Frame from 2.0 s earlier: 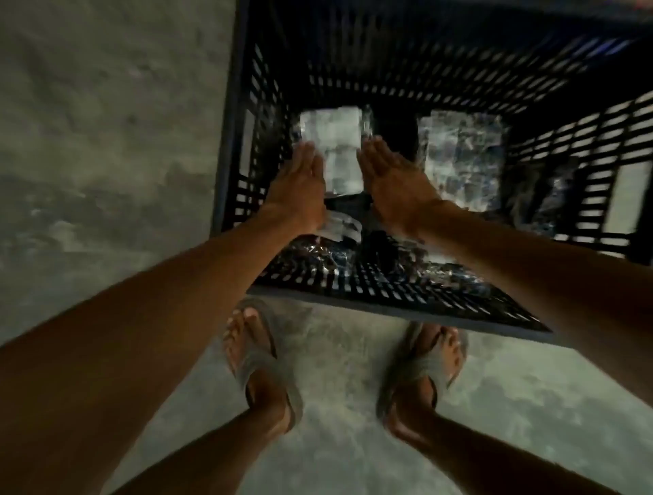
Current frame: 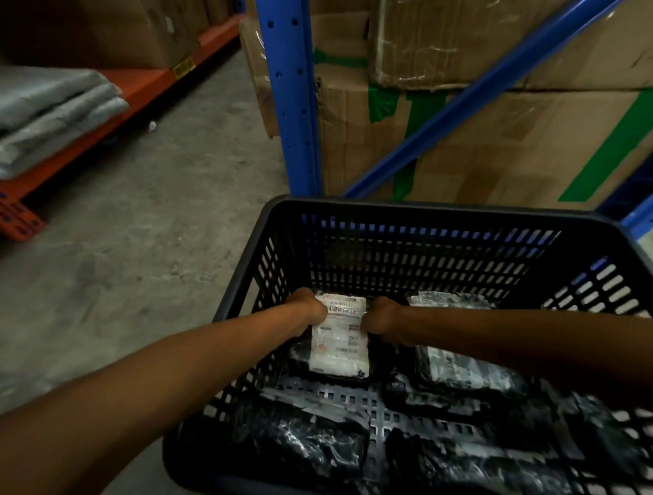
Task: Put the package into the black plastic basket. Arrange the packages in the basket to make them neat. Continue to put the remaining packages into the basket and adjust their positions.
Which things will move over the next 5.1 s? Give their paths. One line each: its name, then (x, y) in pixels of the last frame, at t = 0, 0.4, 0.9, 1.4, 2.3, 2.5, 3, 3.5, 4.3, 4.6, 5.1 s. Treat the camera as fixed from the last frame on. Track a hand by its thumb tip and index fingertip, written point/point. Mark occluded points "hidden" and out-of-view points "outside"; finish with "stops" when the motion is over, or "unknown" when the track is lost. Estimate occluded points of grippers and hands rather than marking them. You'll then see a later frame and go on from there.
black package with white label: (339, 337) (346, 361) stops
black package with white label: (464, 347) (464, 347) (443, 327) (411, 285) (332, 313) (329, 321) (329, 321) hidden hidden hidden hidden
black package with white label: (437, 400) (437, 400) (437, 400) (437, 400) (437, 400) (437, 400) (437, 400) (437, 400) (437, 400) (437, 400) (454, 342)
large black package with white label: (303, 434) (303, 434) (303, 434) (303, 434) (303, 434) (303, 434) (308, 423) (364, 322) (333, 298) stops
left hand: (316, 314)/(308, 302) (368, 332)/(380, 288) (420, 374)/(440, 306) (384, 239)/(384, 267) (319, 296)/(313, 277) (284, 410)/(308, 372) (258, 442)/(269, 417) (350, 246)/(350, 275) (318, 266)/(309, 217) (425, 347)/(437, 314) (387, 362)/(414, 312)
right hand: (365, 325)/(370, 322) (446, 327)/(419, 276) (492, 369)/(469, 309) (458, 240)/(440, 263) (372, 323)/(367, 298) (370, 414)/(353, 359) (329, 448)/(322, 432) (400, 256)/(386, 295) (375, 285)/(376, 285) (478, 389)/(465, 342) (463, 361)/(453, 324)

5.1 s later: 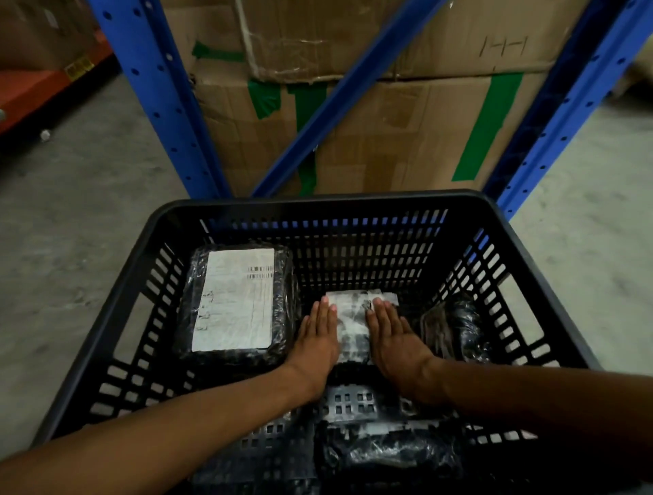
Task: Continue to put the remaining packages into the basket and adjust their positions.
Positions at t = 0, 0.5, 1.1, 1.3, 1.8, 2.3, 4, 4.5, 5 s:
black package with white label: (354, 329) (383, 303) (355, 323) (353, 320) (364, 381) stops
black package with wide white label: (391, 452) (391, 452) (391, 452) (391, 452) (391, 452) (381, 424) (371, 343) stops
black package with crumpled label: (459, 337) (459, 337) (459, 337) (459, 337) (459, 337) (459, 337) hidden (432, 335) (368, 282)
left hand: (310, 357)/(332, 303) (334, 238)/(336, 262) (341, 317)/(314, 316) (348, 319)/(309, 306) (325, 411)/(344, 354) (337, 394)/(340, 400) unknown
right hand: (381, 343)/(371, 308) (417, 228)/(390, 254) (359, 313)/(370, 308) (362, 316)/(385, 306) (397, 378)/(387, 362) (415, 394)/(400, 377) unknown

